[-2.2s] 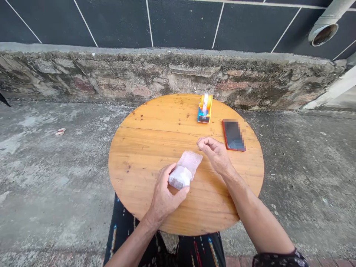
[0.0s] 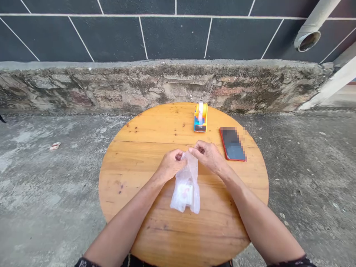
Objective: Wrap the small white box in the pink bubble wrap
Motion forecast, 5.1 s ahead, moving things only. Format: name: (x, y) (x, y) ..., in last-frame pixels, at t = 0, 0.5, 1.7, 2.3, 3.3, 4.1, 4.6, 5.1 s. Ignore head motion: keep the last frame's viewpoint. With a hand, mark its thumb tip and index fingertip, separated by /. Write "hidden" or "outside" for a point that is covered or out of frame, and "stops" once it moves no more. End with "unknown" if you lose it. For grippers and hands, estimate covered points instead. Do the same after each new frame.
small white box with red logo: (185, 194) (185, 194) (185, 194) (185, 194) (185, 194) (185, 194) (185, 194) (226, 179)
pink bubble wrap sheet: (186, 183) (186, 184) (193, 177) (191, 166) (187, 165) (183, 181) (183, 185) (183, 185)
left hand: (187, 161)/(187, 160) (190, 157)/(187, 160) (190, 166)/(181, 168) (168, 155)/(168, 159) (163, 157)/(162, 161) (165, 156)/(163, 160) (164, 156)/(163, 159) (161, 157)/(162, 159)
right hand: (191, 149)/(199, 154) (194, 156)/(195, 160) (203, 148)/(207, 156) (208, 146)/(209, 152) (199, 166)/(197, 165) (194, 250)/(174, 238) (194, 185)/(184, 166) (228, 185)/(222, 165)

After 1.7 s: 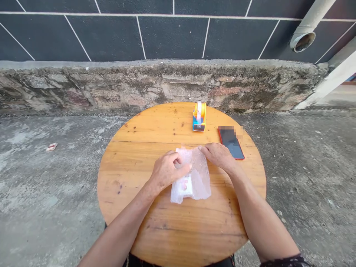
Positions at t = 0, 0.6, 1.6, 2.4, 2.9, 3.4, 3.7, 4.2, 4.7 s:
small white box with red logo: (185, 187) (185, 187) (185, 187) (185, 187) (185, 187) (225, 176) (232, 189) (234, 187) (234, 187)
pink bubble wrap sheet: (191, 176) (189, 166) (186, 164) (182, 180) stops
left hand: (189, 165)/(179, 167) (167, 154)/(166, 158) (161, 157)/(161, 160) stops
right hand: (201, 147)/(206, 156) (206, 146)/(207, 151) (198, 165)/(195, 164) (193, 247)/(173, 236) (192, 183)/(183, 165) (226, 183)/(220, 163) (236, 185)/(233, 169) (226, 163)/(221, 160) (228, 189)/(224, 170)

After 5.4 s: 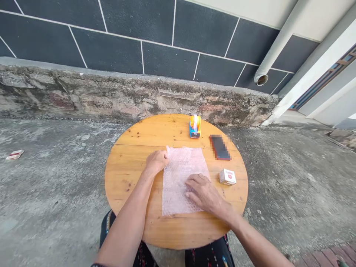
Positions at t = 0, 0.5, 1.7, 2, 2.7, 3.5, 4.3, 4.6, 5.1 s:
small white box with red logo: (228, 177) (228, 177) (228, 177) (228, 177) (228, 177) (226, 178) (227, 179) (229, 176) (187, 178)
left hand: (166, 160)/(166, 161) (168, 158)/(166, 159) (169, 152)/(169, 149) (179, 200)/(182, 191) (167, 198)/(166, 192) (168, 200)/(168, 190) (173, 206)/(173, 190) (175, 207)/(173, 190) (176, 208)/(173, 191)
right hand: (188, 192)/(185, 185) (200, 168)/(193, 166) (196, 185)/(195, 175) (196, 188)/(196, 178) (230, 184)/(233, 167) (227, 185)/(229, 170) (227, 184)/(228, 170) (229, 180)/(230, 166) (190, 186)/(187, 170)

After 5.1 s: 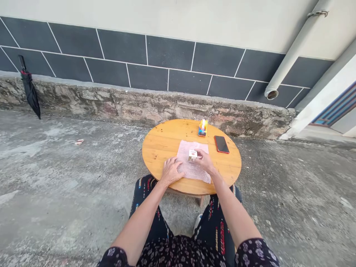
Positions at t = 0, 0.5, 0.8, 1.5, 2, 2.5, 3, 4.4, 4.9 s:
small white box with red logo: (192, 155) (192, 158) (191, 158) (192, 159) (193, 159) (196, 161) stops
left hand: (184, 173)/(183, 163) (184, 173)/(183, 164) (184, 174)/(183, 164) (183, 174)/(185, 165) (182, 174)/(184, 165) (179, 169)/(181, 165) (191, 176)/(193, 177) (192, 179)/(193, 181) (193, 179)/(193, 181)
right hand: (194, 160)/(193, 151) (194, 162)/(192, 153) (193, 163)/(192, 153) (193, 164)/(192, 151) (196, 163)/(193, 153) (202, 180)/(197, 177) (202, 183)/(199, 182) (199, 167)/(195, 155) (199, 167)/(195, 156)

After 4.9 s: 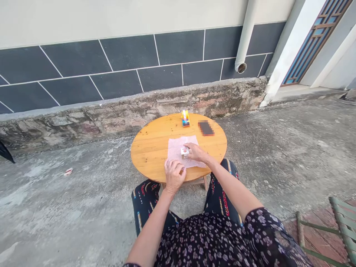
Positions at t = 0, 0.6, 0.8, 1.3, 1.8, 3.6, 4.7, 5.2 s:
left hand: (184, 168)/(185, 169) (184, 168)/(186, 169) (184, 169)/(186, 170) (185, 169)/(186, 170) (184, 155)/(185, 155) (329, 243)/(340, 234) (185, 149)/(182, 151) (183, 150)/(183, 151)
right hand: (189, 155)/(183, 146) (188, 156)/(183, 146) (189, 155)/(183, 146) (189, 156)/(183, 147) (195, 158)/(192, 148) (211, 145)/(213, 141) (190, 144)/(191, 147) (187, 142)/(186, 147)

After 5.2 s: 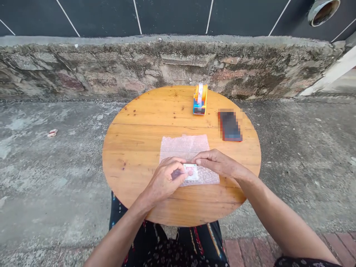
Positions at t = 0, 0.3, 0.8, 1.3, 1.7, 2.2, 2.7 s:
left hand: (186, 173)/(184, 177) (186, 172)/(185, 176) (186, 173)/(184, 176) (184, 172)/(186, 161) (184, 172)/(187, 160) (173, 170)/(173, 162) (155, 191)/(150, 178)
right hand: (197, 162)/(193, 167) (197, 165)/(191, 170) (198, 169)/(197, 170) (199, 164)/(203, 169) (199, 179)/(194, 175) (191, 182)/(186, 180) (190, 181)/(188, 180)

